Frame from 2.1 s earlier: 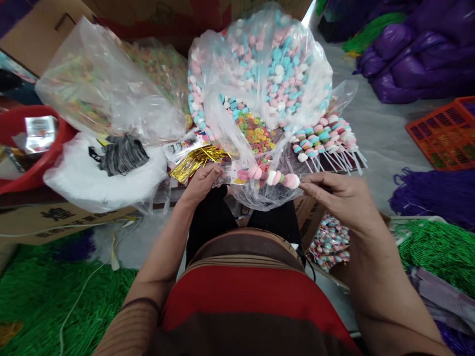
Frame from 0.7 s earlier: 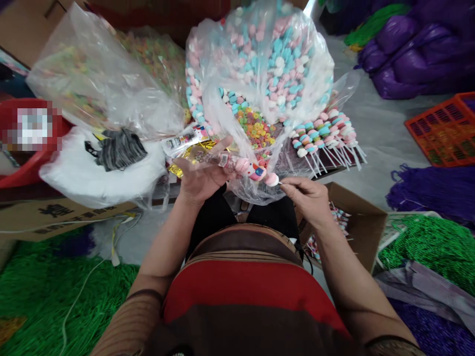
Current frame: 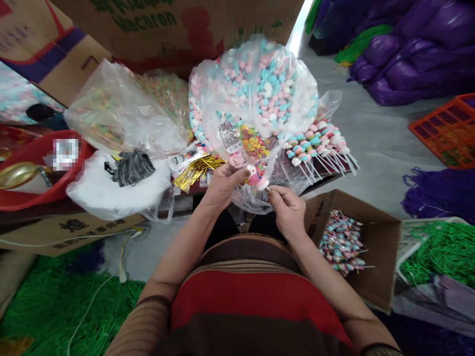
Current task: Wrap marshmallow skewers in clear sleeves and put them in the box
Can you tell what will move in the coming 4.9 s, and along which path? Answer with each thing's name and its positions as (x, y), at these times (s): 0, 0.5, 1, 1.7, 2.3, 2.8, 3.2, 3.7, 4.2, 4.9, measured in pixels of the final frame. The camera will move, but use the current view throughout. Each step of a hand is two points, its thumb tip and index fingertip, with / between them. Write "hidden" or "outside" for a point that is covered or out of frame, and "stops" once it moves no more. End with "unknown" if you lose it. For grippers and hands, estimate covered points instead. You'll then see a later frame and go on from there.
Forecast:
pink and white marshmallow skewer: (249, 173) (242, 170) (247, 168) (245, 153) (228, 172) (234, 177) (231, 175) (246, 161) (254, 161) (255, 164)
clear printed sleeve: (237, 155) (233, 154) (239, 150) (243, 148) (226, 169) (232, 174) (228, 172) (244, 157) (255, 157) (257, 159)
left hand: (251, 170)/(250, 165) (246, 150)/(246, 148) (244, 181)/(253, 164) (246, 177)/(254, 164) (228, 145)/(233, 147) (242, 162)/(245, 167) (230, 151)/(233, 146) (257, 180)/(258, 173) (256, 181)/(254, 178) (254, 178)/(253, 179)
right hand: (267, 190)/(262, 189) (261, 196)/(254, 191) (258, 196)/(249, 199) (256, 188)/(250, 196) (252, 196)/(245, 196) (241, 195)/(242, 197) (246, 197)/(237, 194) (252, 191)/(246, 183) (260, 185)/(254, 180) (257, 183)/(253, 185)

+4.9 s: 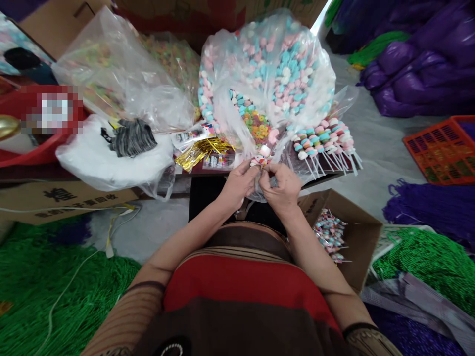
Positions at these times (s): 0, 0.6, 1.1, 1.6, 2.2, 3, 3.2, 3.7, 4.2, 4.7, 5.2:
pink and white marshmallow skewer: (266, 149) (262, 154) (263, 159) (262, 154) (262, 155) (265, 159) (266, 158) (262, 156) (266, 157) (270, 160) (265, 155)
clear printed sleeve: (269, 144) (263, 151) (264, 156) (264, 150) (263, 151) (268, 155) (269, 155) (265, 152) (269, 154) (272, 157) (267, 150)
left hand: (263, 163)/(262, 165) (257, 167)/(263, 161) (259, 168)/(258, 173) (257, 164)/(256, 173) (259, 164)/(259, 168) (256, 169)/(252, 178) (261, 169)/(258, 174) (257, 174)/(259, 158) (258, 169)/(261, 157) (261, 170)/(257, 182) (266, 168)/(261, 174)

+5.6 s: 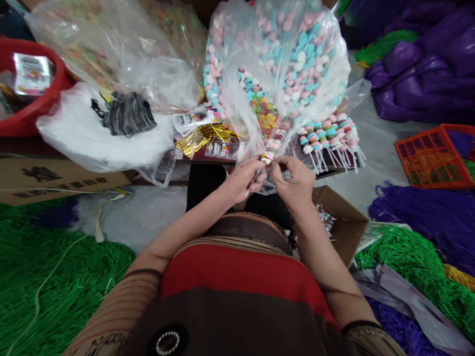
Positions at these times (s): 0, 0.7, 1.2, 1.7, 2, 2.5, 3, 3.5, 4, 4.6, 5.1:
pink and white marshmallow skewer: (274, 144) (269, 149) (275, 151) (272, 140) (277, 140) (268, 140) (266, 129) (257, 138) (298, 156) (290, 147) (209, 118)
clear printed sleeve: (276, 139) (270, 146) (278, 148) (277, 133) (281, 136) (267, 133) (264, 122) (256, 133) (300, 153) (293, 143) (209, 114)
left hand: (268, 163)/(268, 164) (266, 160)/(262, 167) (263, 164)/(262, 160) (260, 149)/(261, 156) (259, 156)/(261, 151) (271, 170)/(263, 178) (278, 135)/(274, 131) (282, 145)/(279, 150) (304, 177)/(279, 191) (287, 160)/(274, 178) (214, 129)/(214, 143)
right hand: (274, 162)/(270, 164) (268, 169)/(264, 171) (264, 174)/(262, 176) (250, 172)/(247, 173) (257, 168)/(254, 173) (273, 167)/(267, 170) (274, 169)/(266, 175) (267, 170)/(258, 178) (300, 154)/(283, 146) (293, 143)/(289, 135) (224, 124)/(221, 130)

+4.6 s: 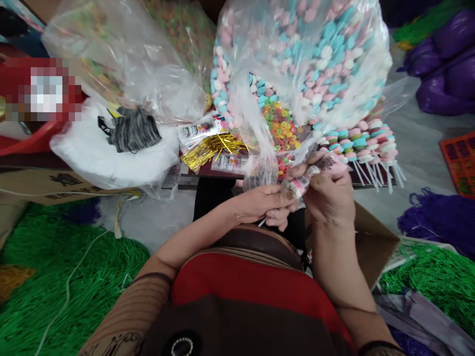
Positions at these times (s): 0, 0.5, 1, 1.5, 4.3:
pink and white marshmallow skewer: (308, 177) (215, 134) (188, 130) (213, 132) (223, 146)
clear printed sleeve: (312, 173) (215, 129) (186, 126) (213, 128) (223, 143)
gold twist tie: hidden hidden (227, 143) (233, 139) (228, 166)
left hand: (303, 195)/(287, 208) (220, 146)/(220, 160) (197, 138)/(202, 153) (219, 145)/(221, 156) (214, 132)/(239, 159)
right hand: (313, 178)/(308, 161) (232, 140)/(229, 143) (231, 143)/(229, 147) (236, 144)/(234, 148) (230, 162)/(228, 166)

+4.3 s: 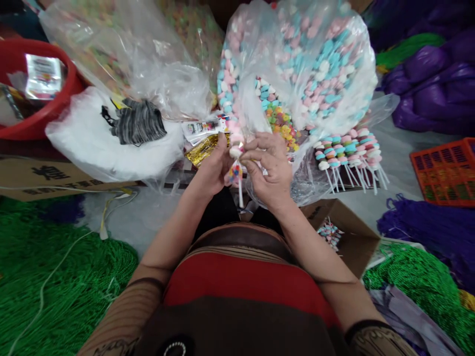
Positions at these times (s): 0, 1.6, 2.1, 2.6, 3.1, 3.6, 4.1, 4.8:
clear printed sleeve: hidden hidden hidden (237, 137) (275, 172) (278, 170) (283, 172) (273, 164)
clear printed sleeve: hidden hidden hidden hidden hidden hidden (280, 188) (269, 181)
left hand: (228, 127)/(248, 156) (253, 164)/(258, 162) (244, 153)/(243, 155) (233, 131)/(231, 139) (274, 169)/(260, 173) (283, 167)/(269, 172) (279, 169)/(263, 177) (258, 154)/(248, 165)
right hand: (241, 157)/(239, 162) (350, 253)/(349, 249) (334, 228)/(331, 221) (313, 190)/(307, 184) (289, 158)/(289, 170) (293, 160)/(288, 173) (300, 161)/(292, 180) (336, 170)/(332, 172)

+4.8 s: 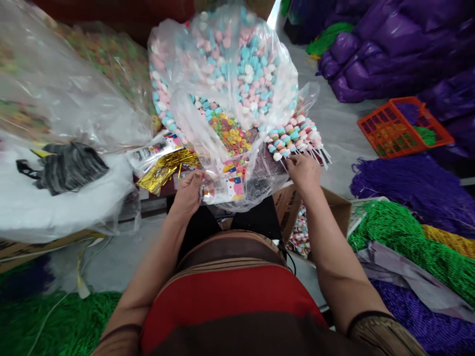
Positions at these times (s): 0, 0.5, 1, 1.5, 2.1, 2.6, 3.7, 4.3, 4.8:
clear printed sleeve: (223, 173) (211, 180) (214, 179) (217, 182) (225, 190) (229, 196) (217, 171) (219, 150) (218, 164)
blue and pink marshmallow skewer: hidden hidden (267, 169) (259, 182) (254, 187) (245, 196) (222, 172) (221, 154) (221, 167)
clear printed sleeve: (224, 190) (214, 200) (218, 199) (223, 203) (224, 206) (229, 211) (242, 194) (247, 202) (247, 218)
left hand: (201, 169)/(203, 179) (193, 165)/(197, 186) (197, 167)/(199, 185) (202, 176)/(204, 187) (212, 181)/(206, 193) (222, 185)/(207, 196) (225, 167)/(229, 165) (235, 177)/(229, 187) (240, 188)/(227, 198)
right hand: (289, 159)/(287, 161) (296, 156)/(296, 155) (286, 181)/(283, 175) (284, 187)/(277, 185) (281, 191)/(275, 189) (273, 198)/(271, 198) (240, 193)/(240, 194) (240, 193)/(236, 191) (242, 188)/(234, 178)

